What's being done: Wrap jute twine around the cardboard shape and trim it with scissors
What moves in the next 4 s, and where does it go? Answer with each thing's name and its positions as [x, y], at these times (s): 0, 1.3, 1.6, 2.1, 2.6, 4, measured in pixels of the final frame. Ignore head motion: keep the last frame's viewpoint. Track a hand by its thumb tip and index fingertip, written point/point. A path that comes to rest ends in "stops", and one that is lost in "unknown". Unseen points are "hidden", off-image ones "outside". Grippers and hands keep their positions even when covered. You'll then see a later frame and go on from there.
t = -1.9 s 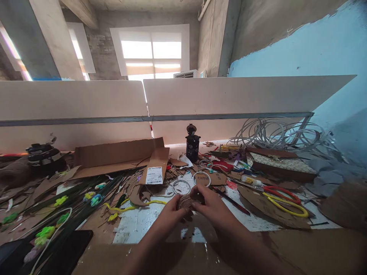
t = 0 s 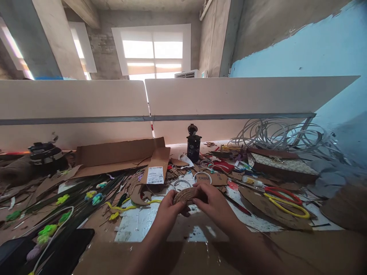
twine-covered cardboard crescent: [186, 197] [189, 200] [188, 200] [188, 201] [188, 201] [186, 205]
left hand: [189, 202]/[184, 199] [187, 206]/[189, 200] [187, 208]/[190, 197] [188, 208]/[188, 201] [190, 207]/[186, 201] [193, 206]/[188, 207]
right hand: [197, 200]/[196, 197] [198, 201]/[198, 196] [198, 200]/[198, 195] [198, 203]/[197, 199] [197, 202]/[192, 191] [195, 204]/[189, 196]

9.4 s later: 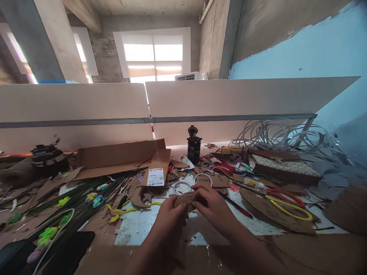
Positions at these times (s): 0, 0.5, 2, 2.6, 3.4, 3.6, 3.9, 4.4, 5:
right hand: [196, 202]/[197, 204] [196, 204]/[196, 202] [195, 204]/[197, 204] [195, 208]/[193, 205] [196, 203]/[196, 204] [195, 202]/[196, 203] [194, 206]/[195, 201] [193, 205]/[191, 197] [192, 204]/[191, 197]

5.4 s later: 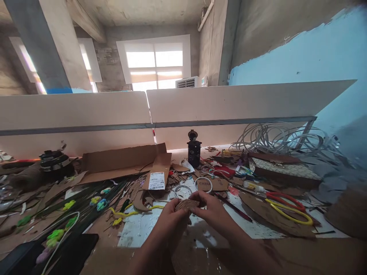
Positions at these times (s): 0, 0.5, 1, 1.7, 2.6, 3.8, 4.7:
twine-covered cardboard crescent: [185, 208] [184, 210] [185, 206] [187, 208] [186, 199] [188, 199] [191, 192]
left hand: [192, 209]/[188, 207] [192, 207]/[188, 204] [186, 198]/[187, 202] [175, 201]/[177, 207] [185, 203]/[185, 198] [185, 201]/[184, 202] [183, 199]/[183, 198]
right hand: [192, 209]/[191, 203] [195, 198]/[196, 190] [194, 203]/[194, 196] [198, 203]/[199, 200] [198, 197]/[199, 191] [197, 197]/[198, 192] [201, 191]/[204, 189]

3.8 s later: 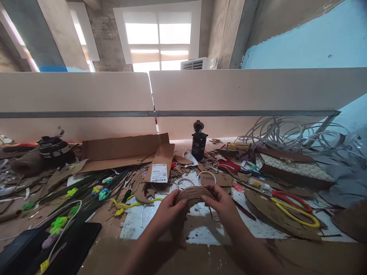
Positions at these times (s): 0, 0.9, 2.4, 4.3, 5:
twine-covered cardboard crescent: [192, 196] [195, 189] [182, 225] [184, 240] [184, 239]
scissors with red and yellow handles: [279, 200] [279, 200] [279, 200] hidden [254, 229]
right hand: [201, 195]/[202, 189] [206, 189]/[208, 186] [195, 202]/[195, 202] unknown

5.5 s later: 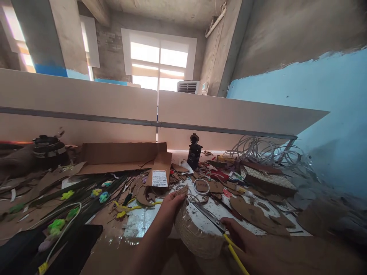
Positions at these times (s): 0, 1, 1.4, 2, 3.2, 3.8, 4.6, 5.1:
twine-covered cardboard crescent: [189, 233] [190, 234] [190, 232] [190, 236] [185, 238] [183, 236] [192, 207] [194, 197]
scissors with red and yellow handles: [225, 235] [218, 229] [217, 229] [231, 225] [269, 215] stops
left hand: [188, 195]/[188, 196] [192, 199]/[190, 203] [191, 198]/[190, 204] [189, 199]/[189, 198] [196, 208]/[192, 198] [193, 213]/[194, 200] [193, 211]/[193, 209] [191, 200]/[187, 203]
right hand: [224, 242]/[219, 224] [216, 236]/[212, 218] [219, 237]/[213, 219] [226, 233]/[217, 221] [192, 208]/[193, 208] [193, 213]/[199, 217] [202, 203]/[200, 199] [205, 196]/[204, 195]

